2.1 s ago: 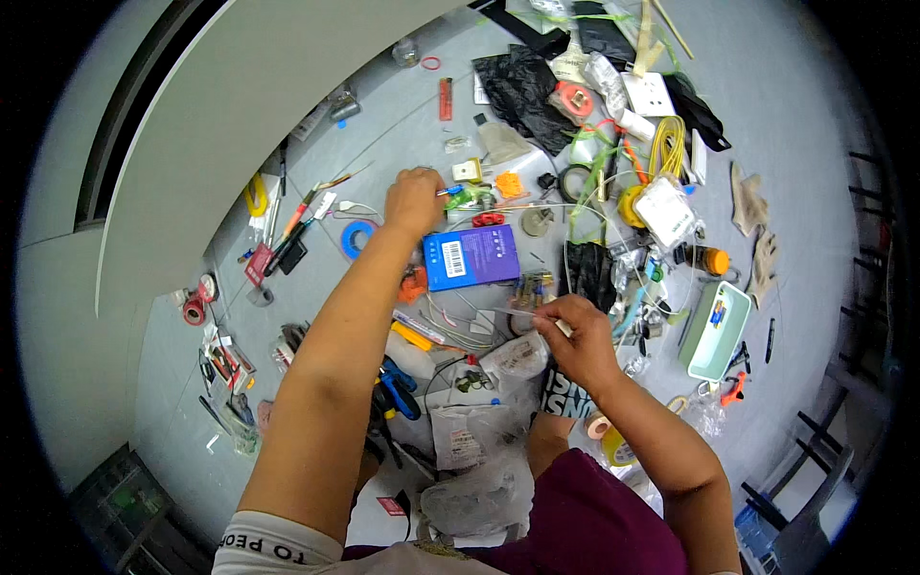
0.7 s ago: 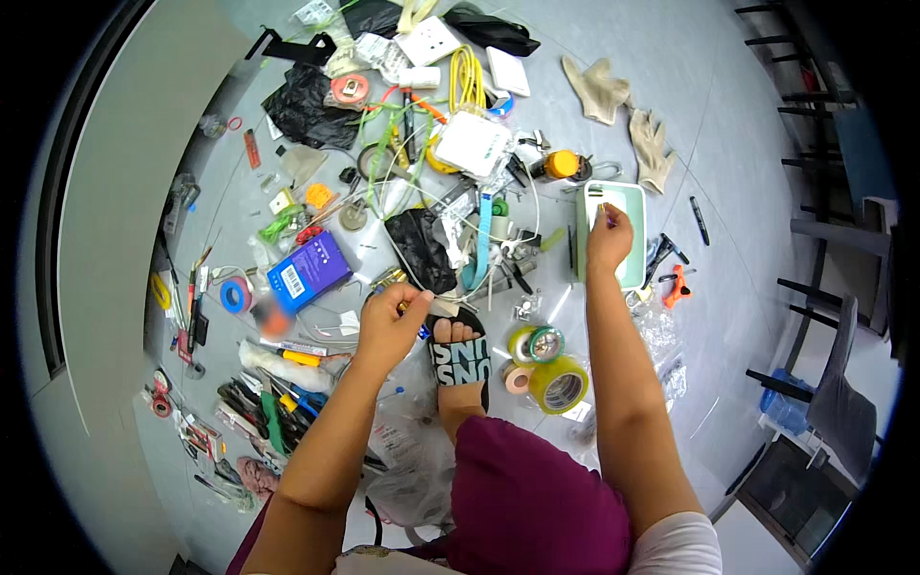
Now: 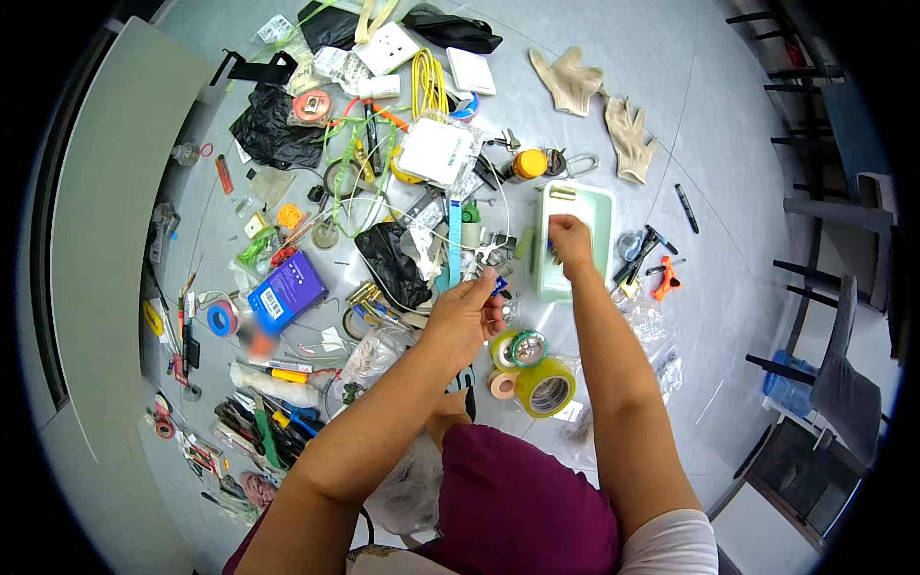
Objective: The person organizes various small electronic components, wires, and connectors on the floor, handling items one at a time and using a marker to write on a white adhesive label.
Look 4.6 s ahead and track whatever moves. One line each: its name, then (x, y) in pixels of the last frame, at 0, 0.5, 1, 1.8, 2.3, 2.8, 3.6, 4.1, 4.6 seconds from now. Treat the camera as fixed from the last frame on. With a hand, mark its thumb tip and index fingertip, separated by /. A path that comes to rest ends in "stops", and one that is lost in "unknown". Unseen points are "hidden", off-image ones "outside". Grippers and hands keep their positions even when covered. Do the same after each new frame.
small clear zip bag: hidden hidden hidden (413, 350) (391, 319) (409, 317) (402, 321) (372, 309) (385, 292)
blue and gold battery: (497, 286) (487, 296) (475, 312) (441, 344) (401, 335) (437, 313) (436, 306) (417, 303) (421, 269)
bunch of small batteries: (555, 253) (542, 256) (505, 348) hidden hidden hidden (395, 364) (332, 375) (264, 359)
mint green plastic tray: (574, 240) (550, 262) stops
left hand: (487, 272)/(497, 289) (477, 294)/(483, 286) (465, 316)/(467, 313) (397, 343)/(398, 351) (373, 313)/(380, 331) (407, 317)/(406, 313) (389, 318)/(389, 325) (368, 314)/(357, 312) (380, 294)/(379, 293)
right hand: (547, 229)/(547, 222) (536, 224)/(541, 235) (514, 299)/(499, 296) (430, 360)/(428, 346) (400, 341)/(398, 326) (417, 326)/(420, 329) (408, 313)/(419, 318) (386, 310)/(393, 313) (393, 272)/(397, 270)

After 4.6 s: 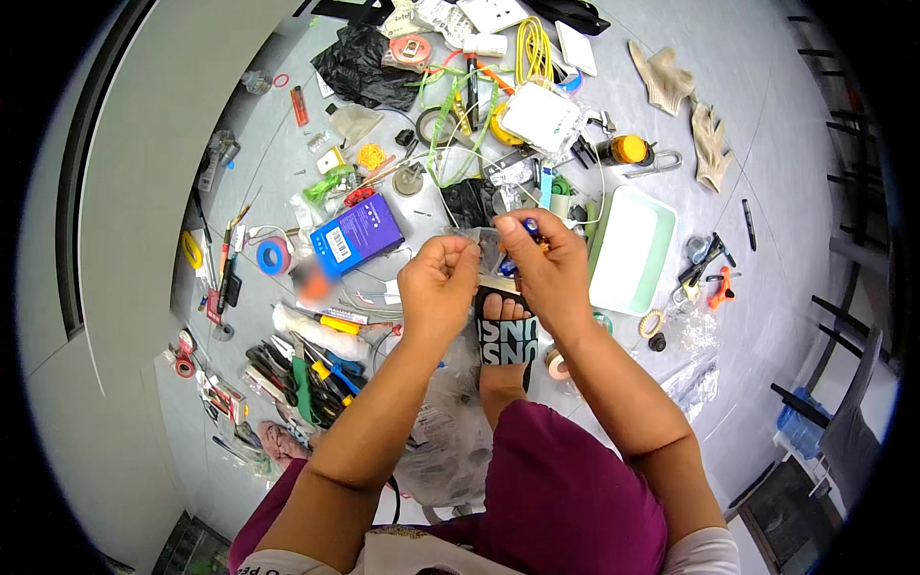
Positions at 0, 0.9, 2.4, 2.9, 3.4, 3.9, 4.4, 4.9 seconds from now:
small clear zip bag: (482, 247) (485, 243) (514, 246) (492, 262) (486, 274) (442, 291) (432, 267) (440, 209)
bunch of small batteries: (509, 266) (498, 244) (526, 245) (499, 259) hidden hidden hidden hidden
mint green plastic tray: (631, 250) (631, 250) (620, 261) (620, 261) (600, 277) stops
white square box in plastic wrap: (540, 118) (540, 118) (540, 118) (540, 118) (540, 118) (540, 118) (540, 118) (574, 129)
left hand: (473, 249)/(471, 248) (475, 243)/(475, 244) (519, 246)/(519, 248) (479, 264)/(478, 264) (475, 270)/(475, 270) (425, 284)/(422, 275) (440, 281)/(438, 245) (436, 221)/(425, 213)
right hand: (502, 226)/(500, 226) (507, 204)/(508, 186) (604, 233)/(611, 224) (607, 243)/(616, 227) (496, 286)/(496, 262) (459, 312)/(461, 302) (462, 282)/(455, 273) (506, 138)/(521, 111)

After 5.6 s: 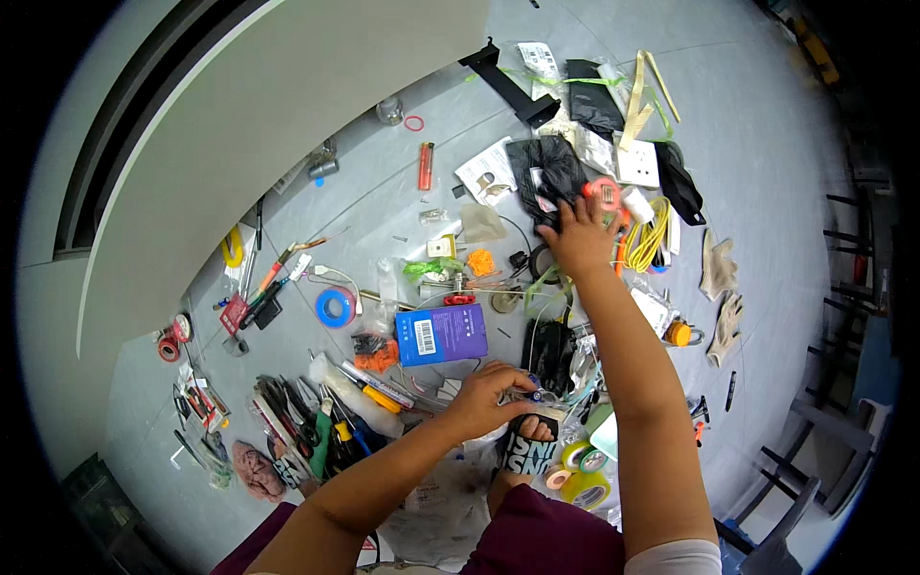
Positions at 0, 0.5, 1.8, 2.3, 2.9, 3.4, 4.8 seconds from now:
small clear zip bag: (528, 390) (535, 389) (531, 391) (527, 405) (542, 393) (534, 399) (544, 407)
black plastic mailer bag: (546, 175) (568, 208) (576, 226) stops
white battery blister pack: (487, 172) (487, 172) (488, 170) (523, 162) (596, 309) (686, 374) (677, 373)
small beige translucent pouch: (482, 223) (482, 223) (482, 223) (535, 188) (630, 336) (682, 400) (698, 371)
wrapped red tape roll: (602, 196) (626, 210) hidden hidden hidden hidden hidden
left hand: (532, 409)/(529, 388) (535, 406)/(532, 385) (531, 408)/(523, 387) (529, 427)/(524, 409) (535, 408)/(530, 389) (535, 413)/(530, 395) (527, 408)/(530, 403)
right hand: (546, 227)/(567, 206) (580, 219)/(586, 205) (481, 211)/(488, 176) (544, 180)/(538, 170) (626, 314)/(615, 299) (687, 394)/(686, 383) (564, 425)/(566, 419)

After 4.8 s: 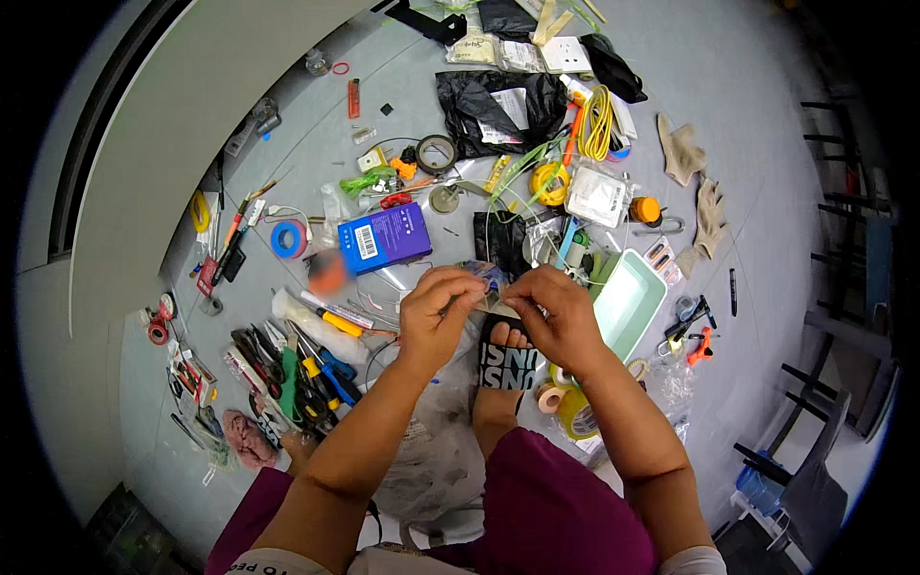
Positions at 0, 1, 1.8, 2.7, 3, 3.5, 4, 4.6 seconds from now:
small clear zip bag: (487, 283) (442, 243) (423, 270) (280, 306) (274, 337) (216, 337) (210, 334) (205, 342)
blue and gold battery: hidden hidden (195, 271) (195, 271) (195, 271) (195, 271) (195, 271) (216, 256)
left hand: (470, 290)/(472, 283) (435, 255)/(439, 249) (134, 122)/(104, 108) (90, 227)/(69, 193) (89, 214)/(66, 190) (192, 345)/(208, 347) (213, 333)/(230, 333) (203, 345)/(211, 348)
right hand: (514, 301)/(514, 293) (440, 249)/(439, 197) (442, 272)/(425, 264) (315, 297)/(280, 303) (307, 337)/(275, 335) (219, 329)/(212, 328) (215, 343)/(215, 341) (224, 262)/(227, 258)

